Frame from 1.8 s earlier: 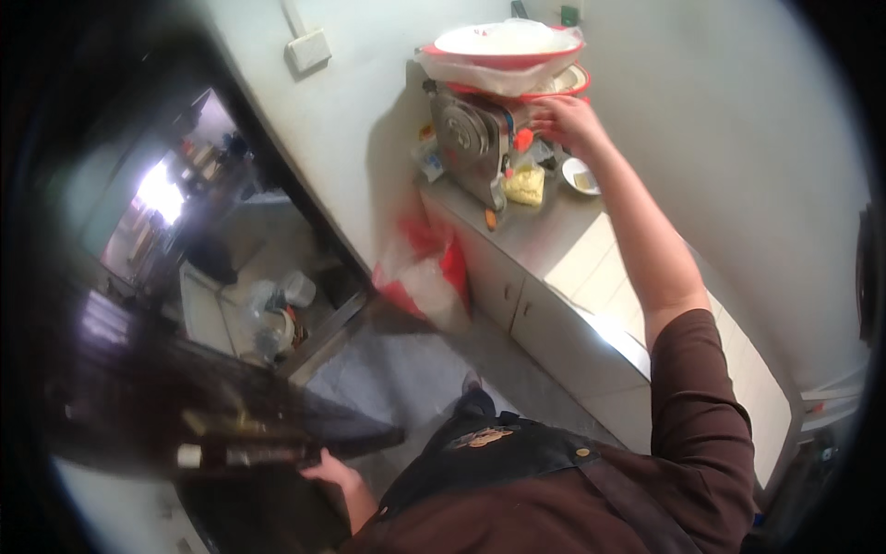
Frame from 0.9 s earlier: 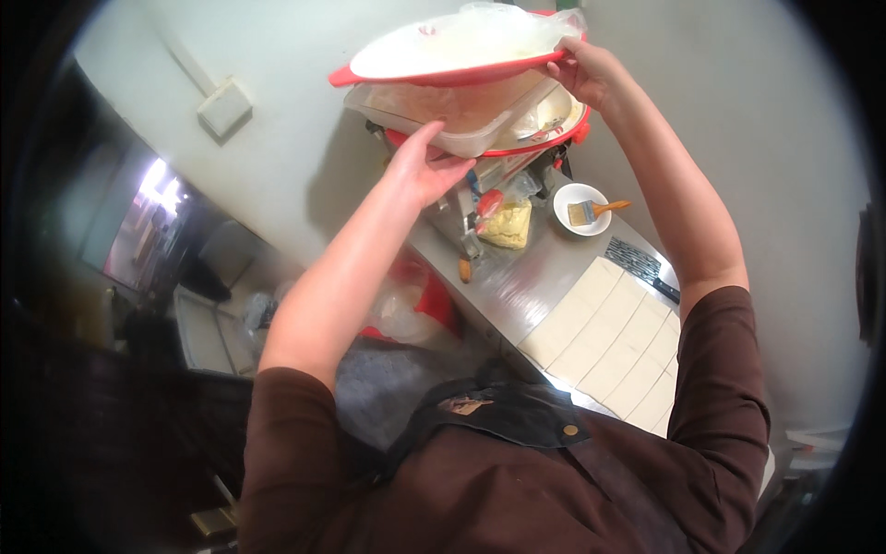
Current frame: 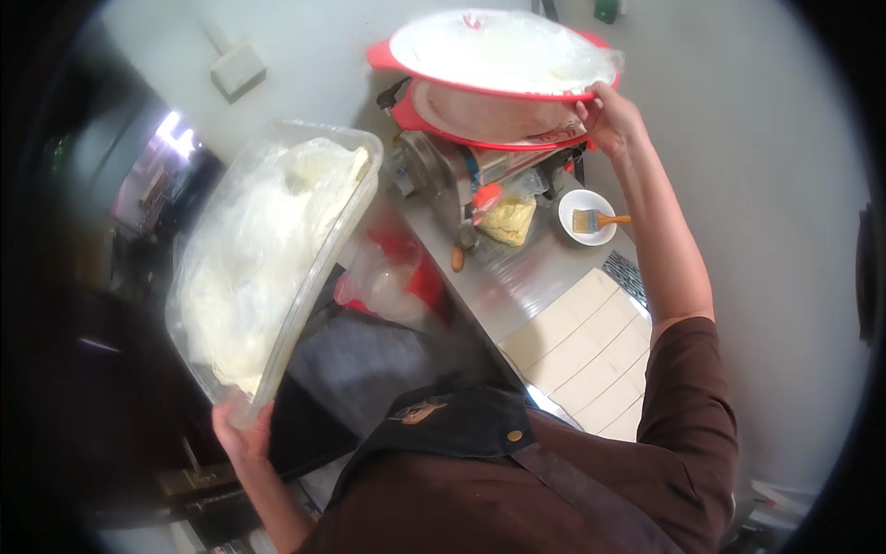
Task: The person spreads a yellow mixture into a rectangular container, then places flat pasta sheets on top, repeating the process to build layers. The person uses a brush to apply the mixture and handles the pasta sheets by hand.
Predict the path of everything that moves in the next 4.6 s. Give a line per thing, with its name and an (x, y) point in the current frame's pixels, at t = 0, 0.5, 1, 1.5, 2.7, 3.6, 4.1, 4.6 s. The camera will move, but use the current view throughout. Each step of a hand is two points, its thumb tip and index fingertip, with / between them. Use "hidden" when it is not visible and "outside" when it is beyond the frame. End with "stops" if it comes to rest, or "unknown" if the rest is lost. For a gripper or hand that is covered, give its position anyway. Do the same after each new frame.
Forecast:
clear rectangular plastic container: (270, 263) (307, 316) (318, 352) (326, 336) (354, 339) (331, 320) (331, 321) (351, 333)
white oval tray with red rim: (496, 55) (507, 97) stops
crumpled clear plastic film: (270, 249) (307, 301) (315, 346) (315, 302) (474, 266) (464, 250) stops
left hand: (223, 401)/(233, 379) (279, 440)/(281, 407) (291, 434)/(292, 403) (278, 410)/(287, 386) (315, 444)/(329, 423) (324, 422)/(317, 395) (311, 417)/(307, 395) (321, 415)/(325, 390)
right hand: (590, 85)/(582, 87) (510, 190)/(509, 162) (299, 386)/(293, 323) (325, 316)/(308, 294) (504, 258)/(495, 234) (336, 258)/(345, 234) (305, 385)/(282, 370) (303, 343)/(290, 330)

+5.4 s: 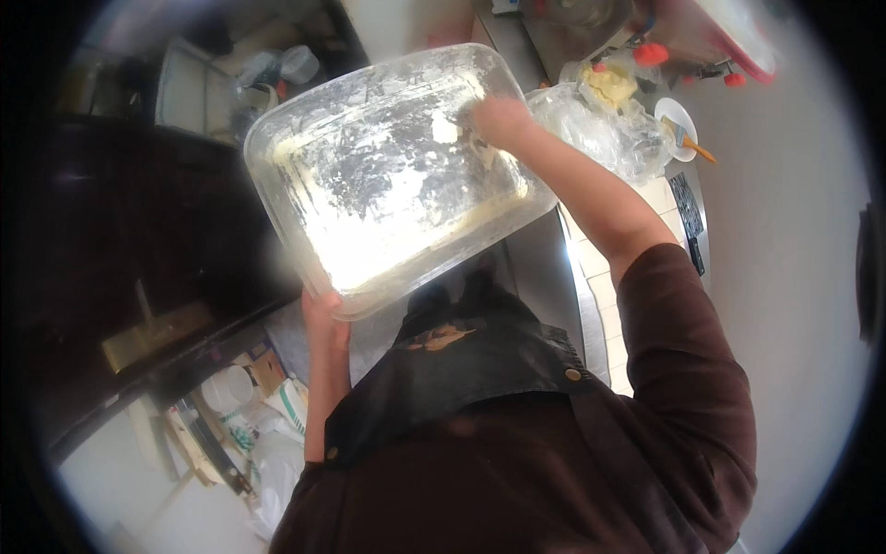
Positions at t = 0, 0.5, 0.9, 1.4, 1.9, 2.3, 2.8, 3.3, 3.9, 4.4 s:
clear rectangular plastic container: (399, 180) (406, 158) (407, 167) (412, 185) (452, 174) (459, 190) (449, 218) (450, 223) (443, 221) (442, 215)
small lump of yellow paste: hidden hidden hidden hidden (615, 58) (451, 148) (576, 165) (577, 155) (417, 220) hidden
left hand: (337, 298)/(325, 254) (331, 304)/(346, 264) (342, 336)/(334, 279) (359, 366)/(337, 311) (362, 356)/(346, 288) (346, 331)/(352, 268) (330, 329)/(339, 270) (325, 331)/(346, 272) (320, 329)/(339, 267) (321, 333)/(345, 274)
right hand: (485, 125)/(483, 117) (534, 90)/(531, 77) (580, 68)/(579, 61) (566, 49)/(568, 46) (622, 46)/(617, 46) (469, 143)/(460, 134) (581, 171)/(572, 146) (569, 145)/(595, 118) (409, 227)/(424, 203) (612, 204)/(611, 182)

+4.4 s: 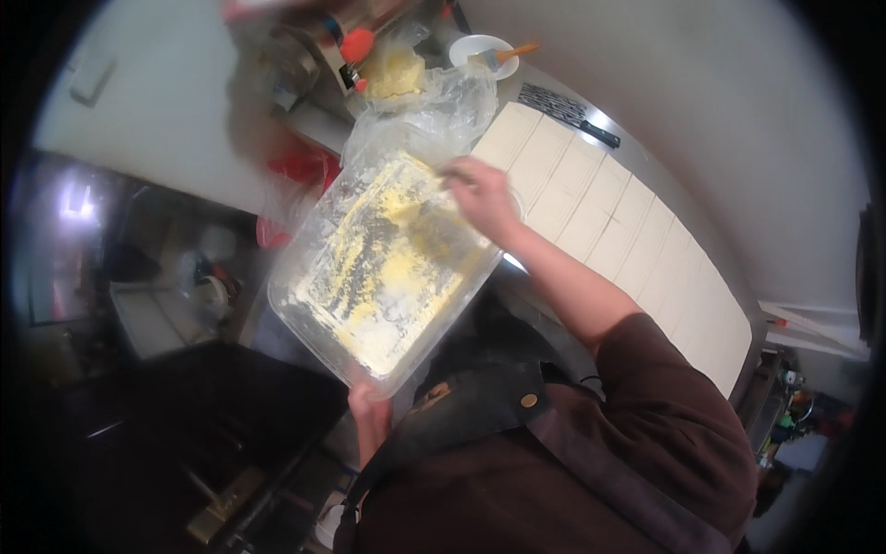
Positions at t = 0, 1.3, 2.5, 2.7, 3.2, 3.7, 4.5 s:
clear rectangular plastic container: (390, 266) (353, 277) (377, 277) (373, 284) (358, 294) (358, 290) (362, 279)
crumpled clear plastic film: (422, 118) (485, 90) hidden hidden hidden hidden hidden
flat pale dough strip: (505, 138) (505, 138) (505, 138) (505, 138) (482, 189) (484, 197) outside
left hand: (370, 384)/(363, 342) (380, 412)/(363, 373) (367, 405)/(359, 364) (355, 417)/(351, 374) (363, 428)/(350, 392) (356, 425)/(348, 389) (355, 385)/(345, 352)
right hand: (452, 181)/(440, 172) (523, 99)/(529, 86) unknown

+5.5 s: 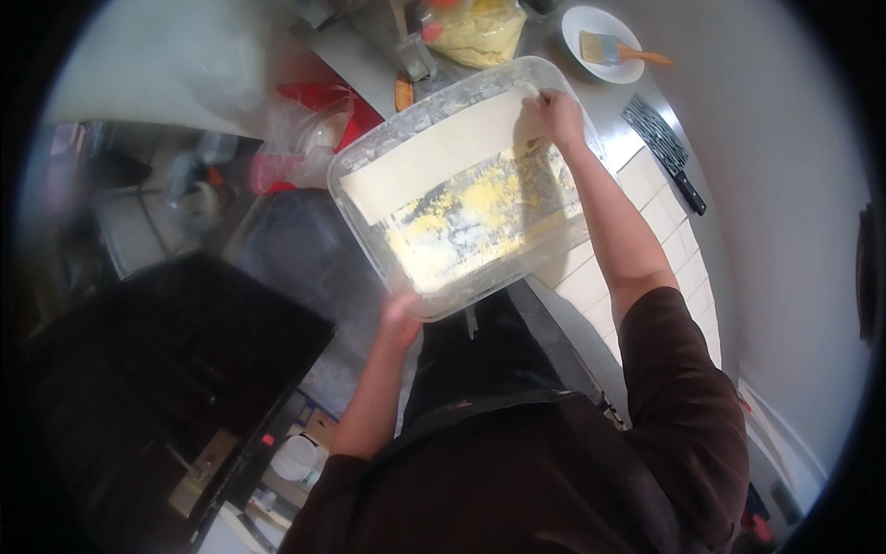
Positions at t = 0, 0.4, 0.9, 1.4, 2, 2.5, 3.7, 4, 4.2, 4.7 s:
clear rectangular plastic container: (464, 187) (470, 186) (475, 185) (486, 183) (482, 183) (460, 187) (485, 176) stops
flat pale dough strip: (634, 173) (634, 173) (595, 236) (582, 232) (619, 373) (550, 350) (478, 202) stops
left hand: (417, 296)/(412, 261) (409, 286)/(410, 258) (395, 271)/(403, 259) (387, 270)/(401, 255) (408, 280)/(416, 254) (414, 291)/(392, 218) (406, 180)/(396, 156) (406, 183)/(392, 168) (407, 182)/(393, 172) (390, 177)/(384, 170)
right hand: (523, 105)/(534, 104) (524, 128)/(523, 101) (639, 151)/(640, 141) (642, 187)/(646, 174) (683, 399)/(682, 378) (711, 303)/(709, 220) (504, 101)/(496, 90) (506, 98)/(499, 93) (511, 97)/(503, 92) (512, 94)/(511, 90)

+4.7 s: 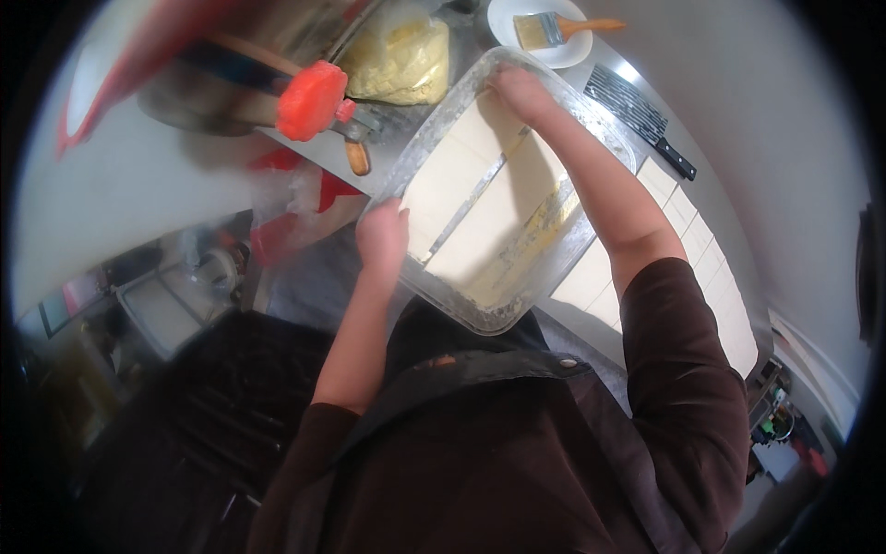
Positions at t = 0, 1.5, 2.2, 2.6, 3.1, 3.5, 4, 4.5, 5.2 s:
flat pale dough strip: (496, 211) (503, 185) (492, 186) stops
flat pale dough strip: (599, 249) (599, 249) (599, 249) (606, 230) (616, 250) (657, 276) (533, 221) (533, 219) (537, 214)
left hand: (407, 213)/(398, 206) (476, 250)/(480, 215) (416, 239)/(408, 207) (418, 260)/(412, 234) (541, 282)/(545, 249) (572, 334)/(572, 310) (500, 247)/(501, 257) (500, 242)/(492, 256) (465, 275)/(461, 258)
right hand: (497, 90)/(494, 84) (545, 173)/(549, 149) (560, 181)/(561, 157) (656, 173)/(660, 163) (666, 225)/(667, 212) (737, 286)/(731, 255) (589, 144)/(586, 139) (599, 144)/(599, 143) (541, 225)/(535, 223)

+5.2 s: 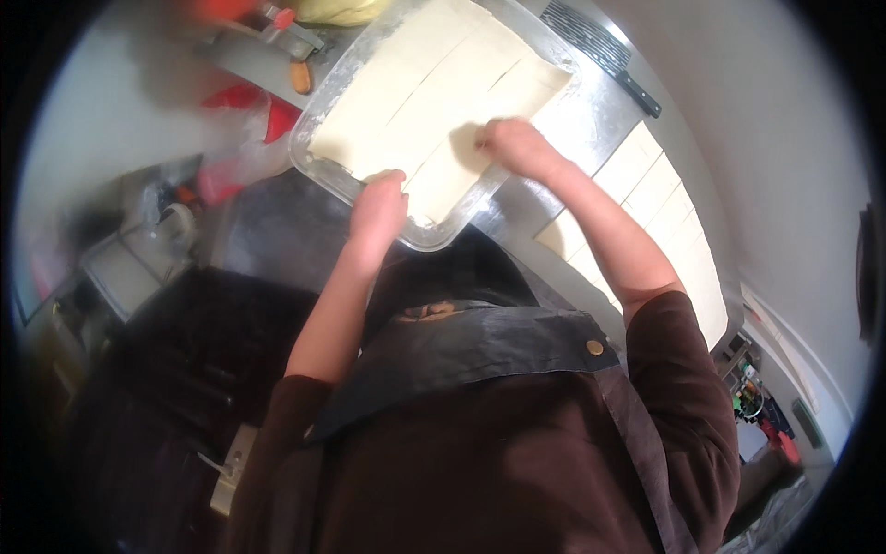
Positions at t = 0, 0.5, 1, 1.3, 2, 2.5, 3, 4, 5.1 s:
flat pale dough strip: (485, 136) (486, 133) (488, 132) (471, 149) stops
left hand: (405, 197)/(401, 180) (370, 177)/(369, 167) (387, 186)/(393, 157) (365, 152)/(351, 125) (350, 142)/(332, 137) (339, 146)/(335, 141) (340, 145)/(334, 135) (340, 136)/(333, 138) (388, 163)/(377, 155)
right hand: (488, 146)/(482, 145) (418, 199)/(411, 190) (415, 193)/(409, 186) (434, 108)/(429, 105) outside (461, 4)/(461, 1) outside (455, 12)/(456, 3) (485, 41)/(472, 30)

